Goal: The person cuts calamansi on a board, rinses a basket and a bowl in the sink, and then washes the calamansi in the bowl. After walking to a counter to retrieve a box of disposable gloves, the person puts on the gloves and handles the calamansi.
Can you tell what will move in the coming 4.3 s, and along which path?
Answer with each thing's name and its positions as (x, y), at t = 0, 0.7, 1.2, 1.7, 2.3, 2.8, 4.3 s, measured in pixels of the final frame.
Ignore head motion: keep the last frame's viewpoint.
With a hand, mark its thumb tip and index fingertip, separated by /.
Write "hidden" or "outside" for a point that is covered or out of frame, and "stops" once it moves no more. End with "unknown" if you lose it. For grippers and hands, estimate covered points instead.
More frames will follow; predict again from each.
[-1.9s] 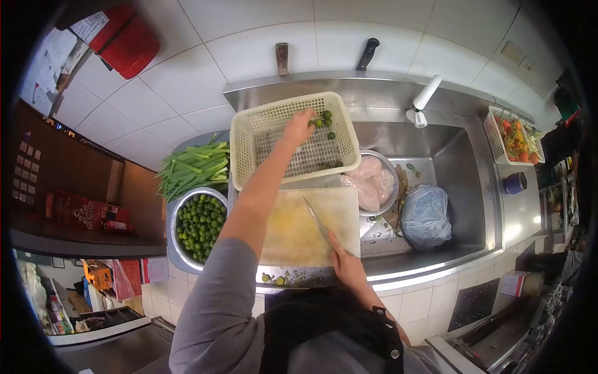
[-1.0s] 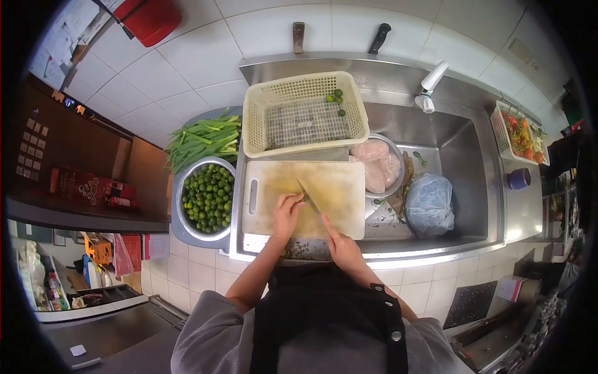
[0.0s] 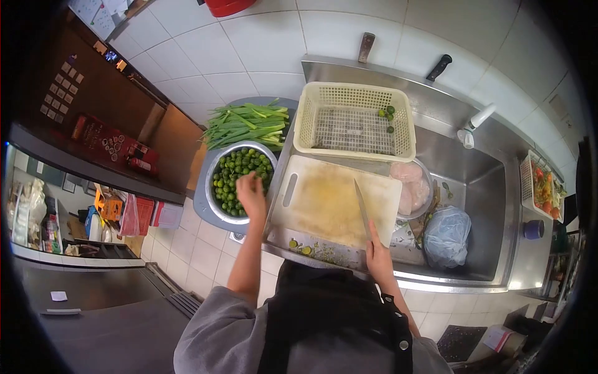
black-handled kitchen knife: (364, 215) (364, 212) (364, 212) (346, 215) (343, 213) (361, 211) (357, 206)
green calamansi: (391, 129) (392, 129) (377, 151) (336, 199) (336, 200) hidden hidden
green calamansi: (382, 113) (382, 113) (382, 113) (382, 113) (382, 113) (382, 113) (335, 188)
left hand: (259, 178)/(255, 171) (392, 129)/(396, 125) (374, 154)/(372, 142) (332, 202)/(333, 195) (332, 202)/(333, 195) (246, 194)/(240, 186) (333, 192)/(333, 179)
right hand: (369, 241)/(375, 219) (369, 242)/(376, 221) (369, 241)/(375, 218) (353, 243)/(358, 219) (350, 241)/(352, 219) (366, 237)/(370, 214) (362, 235)/(367, 211)

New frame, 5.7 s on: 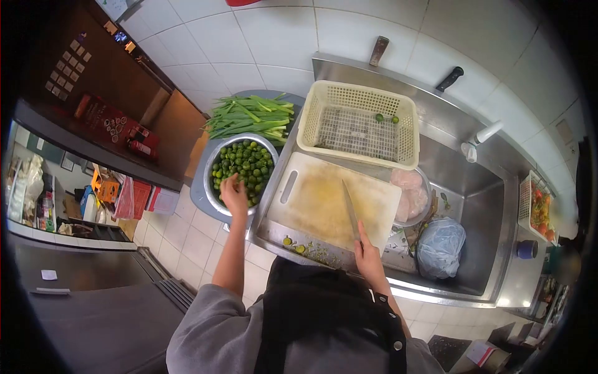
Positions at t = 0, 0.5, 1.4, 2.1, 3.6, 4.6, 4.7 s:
black-handled kitchen knife: (352, 215) (352, 210) (355, 212) (345, 222) (356, 214) (336, 218) (336, 219)
green calamansi: (379, 118) (383, 115) (344, 175) (336, 205) hidden hidden hidden
green calamansi: (394, 120) (394, 120) (394, 120) (394, 120) (397, 111) (324, 200) (324, 201)
left hand: (241, 180)/(236, 172) (377, 117)/(382, 112) (342, 180)/(345, 164) (333, 207)/(334, 197) (395, 121)/(399, 115) (321, 204)/(321, 196) (322, 204)/(321, 197)
right hand: (357, 241)/(362, 218) (357, 238)/(362, 216) (356, 238)/(363, 215) (349, 250)/(356, 226) (360, 237)/(366, 215) (343, 246)/(345, 223) (343, 248)/(345, 225)

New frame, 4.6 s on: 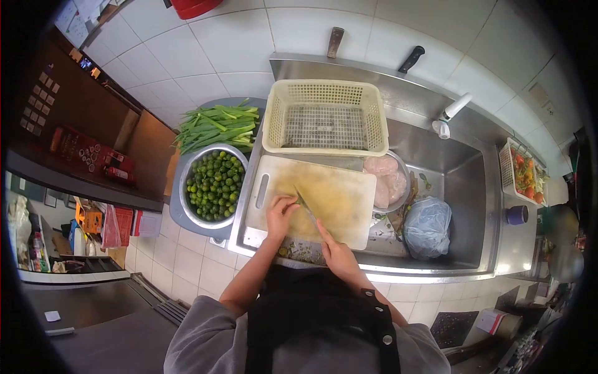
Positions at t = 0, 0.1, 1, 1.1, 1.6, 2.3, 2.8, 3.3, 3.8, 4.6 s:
black-handled kitchen knife: (312, 215) (312, 216) (322, 205) (342, 211) (342, 211) (342, 211) (342, 211) (342, 211) (342, 214) (342, 219)
cream plastic basket: (325, 119) (325, 119) (325, 119) (325, 119) (310, 140) (320, 133) (307, 152) (315, 143) stops
green calamansi: hidden hidden hidden hidden (315, 134) (315, 134) (315, 134) (315, 134) (315, 134) (319, 116)
left hand: (296, 203)/(295, 196) (297, 203)/(295, 196) (222, 182)/(213, 172) (233, 170)/(224, 160) (251, 148)/(241, 148) (263, 151)/(257, 151) (245, 163)/(243, 161) (249, 141)/(239, 132) (314, 130)/(310, 115) (322, 122)/(319, 112)
right hand: (324, 242)/(322, 219) (324, 244)/(322, 220) (346, 209)/(338, 187) (361, 172)/(359, 149) (389, 117)/(385, 108) (402, 130)/(404, 126) (387, 134)/(388, 126) (361, 162)/(356, 160) (376, 173)/(378, 172) (339, 227)/(347, 215)

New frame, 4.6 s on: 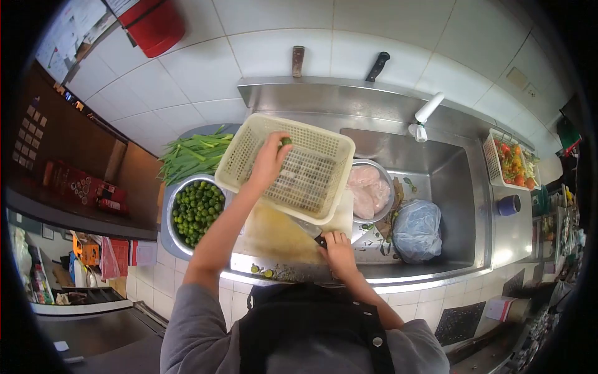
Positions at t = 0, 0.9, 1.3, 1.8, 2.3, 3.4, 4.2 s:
black-handled kitchen knife: (320, 239) (285, 243) (286, 248) (282, 245) hidden (290, 241) (289, 243)
green calamansi: (286, 141) (275, 233) (277, 234) (275, 235) (199, 228) hidden hidden
left hand: (288, 147)/(285, 137) (275, 238)/(271, 229) (276, 238)/(271, 231) (274, 238)/(270, 231) (202, 222)/(195, 219) (278, 237)/(275, 227) (280, 234)/(275, 227)
right hand: (319, 246)/(325, 234) (307, 267)/(299, 245) (307, 272)/(299, 249) (299, 261)/(290, 240) unknown

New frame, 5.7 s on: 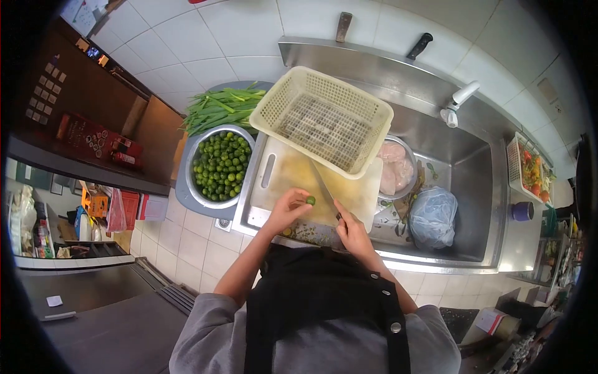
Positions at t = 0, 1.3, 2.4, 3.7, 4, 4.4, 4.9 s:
black-handled kitchen knife: (329, 196) (305, 195) (324, 198) stops
cream plastic basket: (322, 122) (322, 122) (342, 124) (431, 157) (427, 151) (424, 140) (431, 144)
green calamansi: (310, 200) (299, 189) hidden hidden hidden hidden hidden
left hand: (309, 205)/(310, 198) (295, 192)/(295, 186) (275, 129)/(283, 131) (396, 152)/(399, 152) (410, 122)/(416, 114) (413, 106)/(432, 104) (425, 112)/(442, 109)
right hand: (340, 223)/(339, 198) (319, 217)/(313, 193) (387, 185)/(378, 173) (462, 111)/(458, 108) (441, 103)/(439, 102) (439, 110)/(438, 109) (445, 143)/(445, 122)

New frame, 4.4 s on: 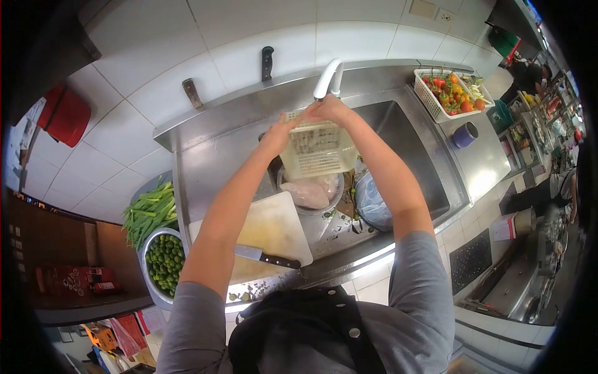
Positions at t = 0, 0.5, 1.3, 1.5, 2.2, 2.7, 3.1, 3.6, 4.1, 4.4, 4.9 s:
cream plastic basket: (318, 148) (323, 150) (380, 226) (383, 198) (347, 153) (310, 154) (356, 226) (258, 161) (229, 163) stops
white faucet: (328, 80) (328, 80) (328, 80) (328, 80) (328, 80) (328, 80) (328, 80) (328, 80) (328, 80) (328, 89) (328, 93)
left hand: (284, 128)/(302, 113) (296, 128)/(312, 113) (325, 227)/(319, 176) (285, 215)/(281, 184) (252, 229)/(257, 230) (228, 239)/(236, 238) (210, 268)/(207, 261) (178, 305)/(170, 302) (181, 310)/(177, 306) (179, 302)/(177, 299) (174, 303)/(172, 303)
right hand: (313, 113)/(313, 112) (328, 147)/(320, 124) (391, 221)/(369, 207) (406, 205)/(383, 188) (404, 145)/(396, 120) (325, 121)/(308, 110) (369, 206)/(343, 200) (313, 127)/(324, 120) (313, 115)/(308, 118) (337, 96)/(346, 94) (333, 113)/(335, 120)

